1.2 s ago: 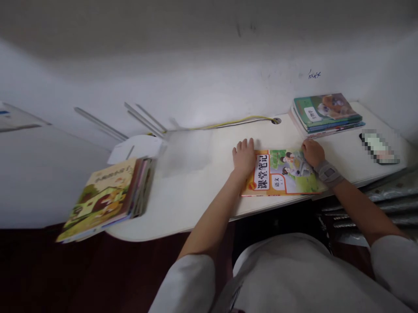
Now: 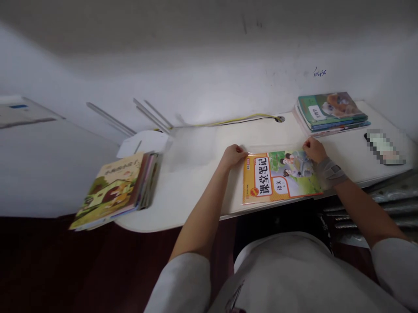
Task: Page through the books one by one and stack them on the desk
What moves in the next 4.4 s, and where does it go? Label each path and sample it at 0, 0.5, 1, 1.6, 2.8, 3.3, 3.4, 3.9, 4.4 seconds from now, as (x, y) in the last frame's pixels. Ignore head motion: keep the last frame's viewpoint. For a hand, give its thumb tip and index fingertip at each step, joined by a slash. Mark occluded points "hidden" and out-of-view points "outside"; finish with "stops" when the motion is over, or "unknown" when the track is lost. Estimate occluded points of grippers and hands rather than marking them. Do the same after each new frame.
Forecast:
orange workbook in clear sleeve: (281, 176) (276, 174) (271, 173) (271, 172) (270, 173) (268, 173) (266, 172) (266, 171) (270, 173)
left hand: (246, 155)/(243, 155) (242, 151)/(240, 150) (260, 158)/(251, 148) (257, 160)/(250, 151) (234, 157)/(232, 156) (234, 153)/(231, 153) (233, 151)/(229, 148) (233, 152)/(231, 156) (235, 155)/(231, 163)
right hand: (305, 146)/(304, 146) (299, 144)/(298, 144) (293, 140)/(287, 136) (282, 155)/(285, 145) (285, 149)/(284, 143) (281, 146)/(277, 140) (273, 150)/(267, 145) (281, 146)/(277, 147) (287, 141)/(295, 148)

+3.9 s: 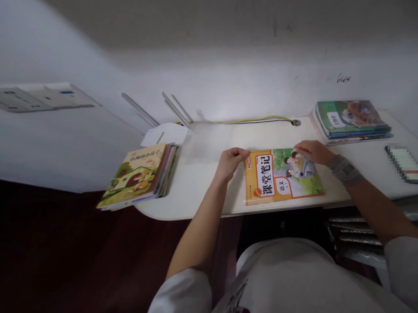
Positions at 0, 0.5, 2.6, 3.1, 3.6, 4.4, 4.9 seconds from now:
orange workbook in clear sleeve: (283, 175) (284, 176) (347, 122) (341, 118) (348, 112) (352, 114) (352, 114)
clear plastic book cover: hidden hidden hidden hidden hidden (209, 141) (290, 132)
left hand: (251, 152)/(247, 156) (250, 155)/(245, 162) (317, 96)/(321, 99) (312, 102)/(312, 102) (287, 122)/(288, 120) (224, 137)/(225, 136) (273, 140)/(280, 142)
right hand: (297, 150)/(293, 151) (302, 146)/(310, 154) (377, 98)/(376, 100) (345, 112)/(348, 106) (337, 107)/(339, 99) (289, 168)/(285, 158) (286, 163)/(302, 140)

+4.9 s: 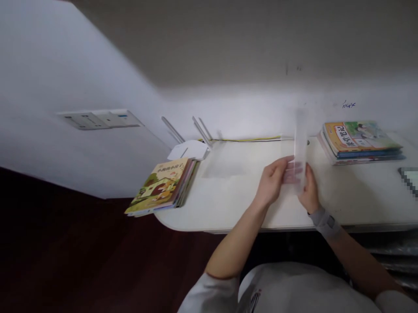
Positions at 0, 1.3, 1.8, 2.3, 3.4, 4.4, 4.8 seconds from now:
yellow picture book with house on cover: (159, 186) (159, 186) (164, 178) (170, 170) (269, 192) (268, 185) (268, 184)
clear plastic book cover: (299, 152) (286, 191) stops
left hand: (283, 159)/(290, 160) (283, 207)/(285, 193) unknown
right hand: (296, 180)/(311, 159) (285, 221)/(282, 201) (288, 219)/(283, 205) (288, 219)/(283, 206) (290, 214)/(285, 201) (290, 207)/(285, 195) (286, 202)/(287, 197)

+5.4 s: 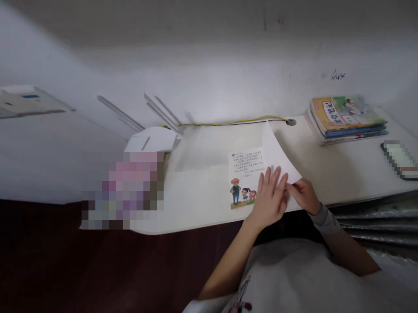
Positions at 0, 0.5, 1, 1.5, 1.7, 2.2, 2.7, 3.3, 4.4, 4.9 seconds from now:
yellow picture book with house on cover: (261, 172) (259, 172) (259, 176) (261, 177) (261, 178) (264, 178) (265, 183) (268, 185) (271, 184) (276, 181)
clear plastic book cover: (274, 176) (274, 176) (300, 158) (301, 160) (301, 161) (304, 163) (304, 164) (297, 171) stops
left hand: (282, 196)/(286, 178) (285, 188)/(291, 180) (290, 187)/(292, 181) (294, 189)/(297, 182) (296, 188)/(300, 179) (296, 194)/(301, 183) (299, 193)/(303, 184) (303, 197)/(305, 189) (302, 198)/(307, 191) (311, 200)/(314, 191)
right hand: (286, 185)/(288, 194) (296, 177)/(296, 166) (303, 175)/(298, 162) (306, 173)/(303, 157) (305, 173)/(301, 158) (303, 174)/(303, 165) (303, 173)/(301, 161) (298, 167)/(296, 156) (294, 161)/(298, 148) (295, 159)/(298, 148)

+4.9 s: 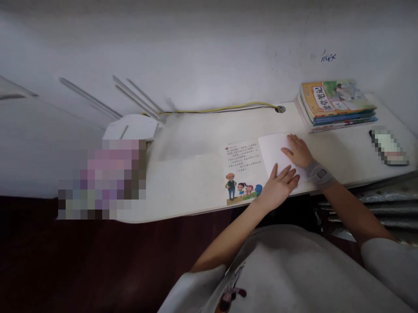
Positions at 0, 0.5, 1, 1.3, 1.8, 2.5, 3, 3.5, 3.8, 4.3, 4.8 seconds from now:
yellow picture book with house on cover: (263, 170) (263, 169) (265, 169) (265, 170) (266, 168) (264, 165) (272, 164) (266, 169) (266, 171) (270, 169) (270, 168)
left hand: (295, 188)/(299, 179) (220, 174)/(212, 163) (244, 187)/(245, 174) (239, 192)/(244, 179) (243, 191)/(247, 177) (239, 182)/(243, 174) (241, 164)/(241, 161) (241, 161)/(242, 160) (232, 162)/(238, 169) (238, 164)/(237, 160) (242, 165)/(239, 157)
right hand: (283, 148)/(286, 137) (274, 172)/(273, 159) (265, 197)/(259, 170) (264, 198)/(263, 170) (244, 191)/(236, 179) (251, 186)/(242, 171) (294, 159)/(296, 145) (271, 181)/(270, 160) (271, 184)/(272, 162) (291, 170)/(293, 153) (277, 195)/(270, 167)

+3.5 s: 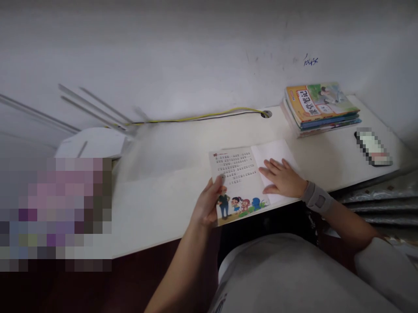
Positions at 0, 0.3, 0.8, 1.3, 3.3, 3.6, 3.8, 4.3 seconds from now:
yellow picture book with house on cover: (255, 181) (254, 183) (259, 180) (259, 179) (265, 178) stops
left hand: (226, 175)/(228, 173) (216, 177)/(224, 183) (223, 179)/(222, 173) (227, 180)/(224, 169) (232, 184)/(222, 168) (231, 183)/(221, 170) (229, 184)/(221, 171) (228, 187)/(223, 170)
right hand: (261, 193)/(259, 170) (262, 195)/(261, 171) (281, 178)/(282, 160) (268, 209)/(259, 178) (280, 144)/(279, 145) (281, 147)/(283, 148) (279, 145)/(278, 144) (273, 185)/(269, 166)

